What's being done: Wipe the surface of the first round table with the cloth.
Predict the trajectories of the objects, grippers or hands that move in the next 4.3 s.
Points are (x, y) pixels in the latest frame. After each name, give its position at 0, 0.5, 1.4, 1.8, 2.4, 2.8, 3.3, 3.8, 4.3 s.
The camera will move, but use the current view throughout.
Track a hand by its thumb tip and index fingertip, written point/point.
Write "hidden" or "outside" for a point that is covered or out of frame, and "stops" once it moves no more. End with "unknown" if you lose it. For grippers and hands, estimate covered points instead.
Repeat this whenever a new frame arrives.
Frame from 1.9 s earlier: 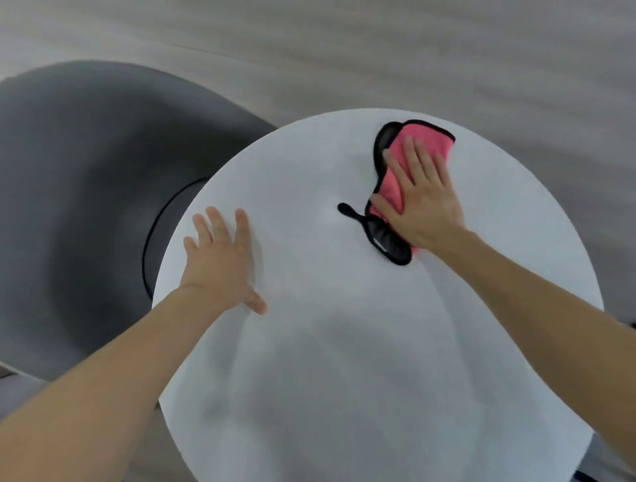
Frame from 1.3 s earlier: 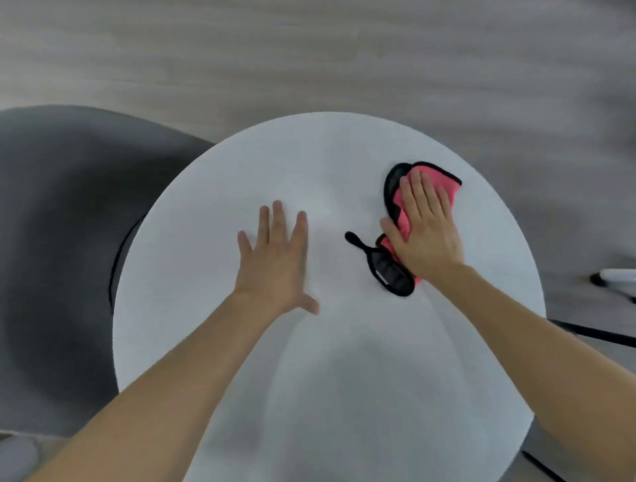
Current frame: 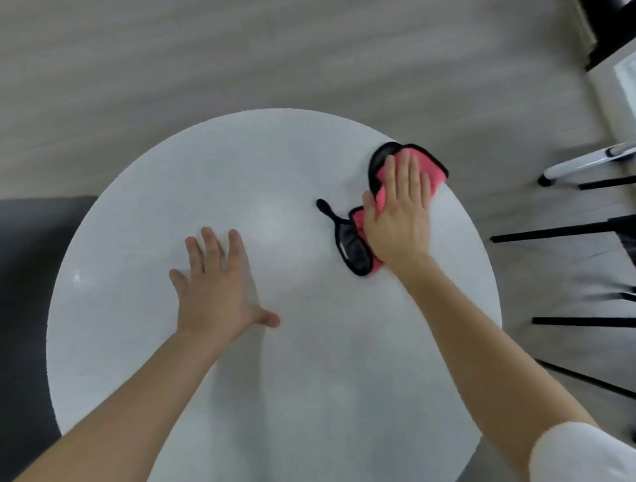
pink cloth with black trim: (388, 207) (267, 169) (400, 221) (295, 168) (440, 268) (202, 273) (328, 240) (355, 178) (183, 197)
left hand: (290, 323)/(232, 226) (287, 321)/(231, 225) (290, 324)/(232, 227) (287, 321)/(230, 227) (277, 321)/(227, 247) (212, 415)/(148, 336) (212, 416)/(150, 340) (232, 330)/(170, 265) (232, 325)/(165, 259)
right hand: (371, 192)/(397, 159) (248, 157)/(258, 120) (384, 206)/(406, 173) (273, 151)/(304, 118) (415, 249)/(459, 223) (164, 287)/(171, 234) (294, 230)/(327, 192) (334, 168)/(336, 134) (153, 197)/(138, 168)

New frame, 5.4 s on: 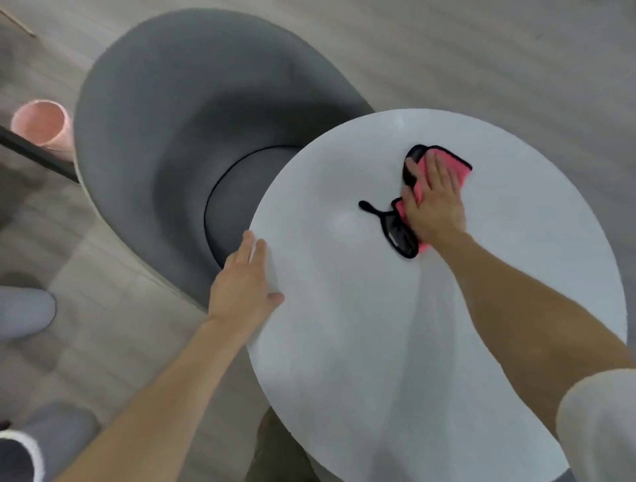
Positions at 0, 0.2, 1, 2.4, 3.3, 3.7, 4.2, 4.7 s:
pink cloth with black trim: (423, 199) (383, 176) (294, 297) (393, 268) (356, 354) (295, 266) (403, 468) (366, 436)
left hand: (284, 290)/(260, 236) (278, 299)/(251, 250) (241, 341)/(240, 308) (239, 257)/(236, 262) (236, 243)/(272, 215) (236, 211)/(225, 205) (281, 319)/(334, 297) (373, 352)/(470, 321)
right hand: (405, 188)/(411, 160) (358, 164)/(374, 137) (272, 333)/(251, 278) (376, 243)/(415, 234) (360, 320)/(398, 347) (291, 242)/(329, 240) (411, 435)/(452, 457) (356, 407)/(400, 401)

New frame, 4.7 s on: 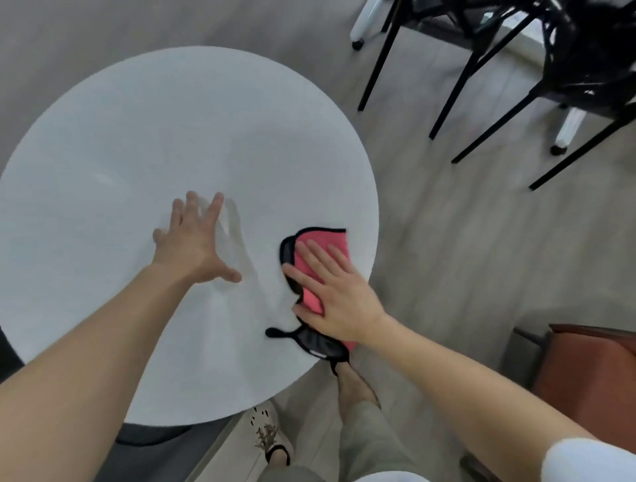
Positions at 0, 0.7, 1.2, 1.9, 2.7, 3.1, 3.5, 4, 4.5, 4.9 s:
pink cloth with black trim: (318, 291) (329, 235) (250, 176) (150, 134) (182, 172) (261, 267) (175, 288) (234, 366) (243, 356) (248, 373)
left hand: (246, 282)/(217, 190) (248, 284)/(213, 191) (246, 277)/(214, 191) (170, 279)/(107, 204) (160, 276)/(106, 216) (117, 309)/(112, 322) (81, 381)/(86, 371) (175, 379)/(176, 374) (223, 348)/(219, 348) (237, 380)/(226, 370)
right hand: (295, 300)/(289, 259) (300, 250)/(295, 207) (218, 184)/(219, 147) (112, 140)/(121, 104) (149, 173)/(166, 134) (236, 271)/(230, 233) (140, 289)/(168, 246) (219, 353)/(241, 315) (259, 350)/(269, 386) (260, 397)/(279, 367)

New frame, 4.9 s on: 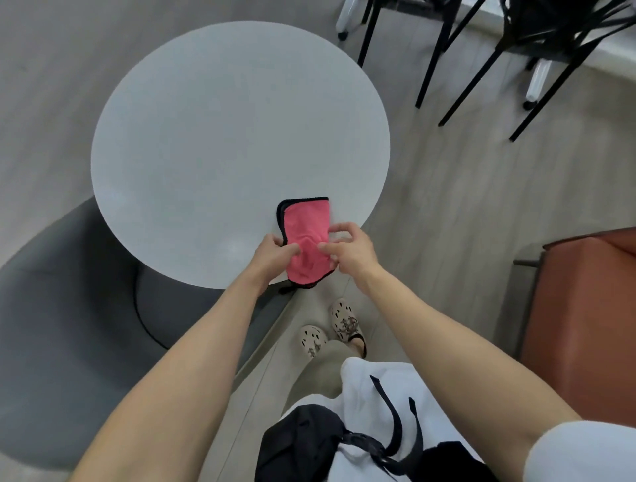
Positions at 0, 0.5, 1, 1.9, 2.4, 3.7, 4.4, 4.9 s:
pink cloth with black trim: (307, 241) (331, 240) (377, 238) (364, 200) (369, 187) (375, 124) (370, 113) (361, 98)
left hand: (299, 250)/(288, 248) (317, 241)/(307, 206) (280, 265)/(309, 203) (280, 265)/(310, 200) (284, 266)/(314, 200) (332, 203)/(361, 132) (333, 201)/(361, 127) (342, 90)/(330, 78)
right hand: (320, 251)/(330, 234) (349, 258)/(348, 245) (362, 241)/(365, 249) (359, 204)/(387, 188) (361, 195)/(384, 172) (374, 121)/(386, 108) (372, 118)/(380, 95) (364, 99)/(367, 84)

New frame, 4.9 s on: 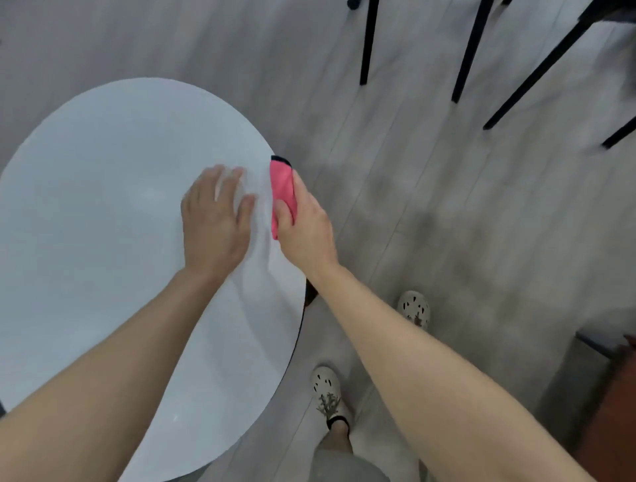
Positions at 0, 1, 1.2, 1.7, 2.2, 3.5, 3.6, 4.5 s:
pink cloth with black trim: (283, 195) (264, 157) (204, 108) (171, 101) (189, 95) (77, 118) (82, 110) (37, 146)
left hand: (245, 193)/(233, 169) (231, 151)/(218, 129) (230, 153)/(206, 135) (213, 158)/(202, 144) (116, 102)/(102, 101) (113, 124)/(89, 127) (115, 124)/(90, 128) (16, 190)/(0, 213)
right hand: (285, 201)/(297, 167) (269, 160)/(266, 130) (220, 112)/(205, 90) (191, 103)/(163, 76) (199, 92)/(183, 85) (92, 108)/(61, 109) (97, 104)/(69, 105) (49, 138)/(21, 144)

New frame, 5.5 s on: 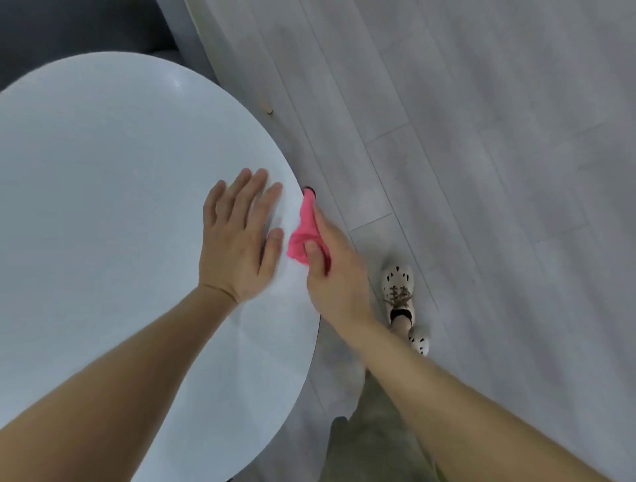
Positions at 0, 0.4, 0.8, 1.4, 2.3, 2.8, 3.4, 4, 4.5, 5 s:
pink cloth with black trim: (307, 231) (303, 213) (228, 109) (194, 97) (144, 68) (143, 67) (95, 70) (9, 116) outside outside
left hand: (274, 222)/(269, 182) (271, 221)/(247, 177) (263, 218)/(248, 179) (120, 106)/(94, 105) (126, 117)/(103, 109) (126, 118)/(106, 118) (33, 136)/(16, 142) (29, 156)/(5, 178) (37, 166)/(12, 189) (32, 161)/(9, 185)
right hand: (314, 242)/(312, 193) (311, 226)/(307, 188) (239, 114)/(217, 76) (212, 108)/(185, 68) (159, 76)/(120, 41) (161, 72)/(116, 45) (115, 74)/(61, 57) (28, 114)/outside outside outside

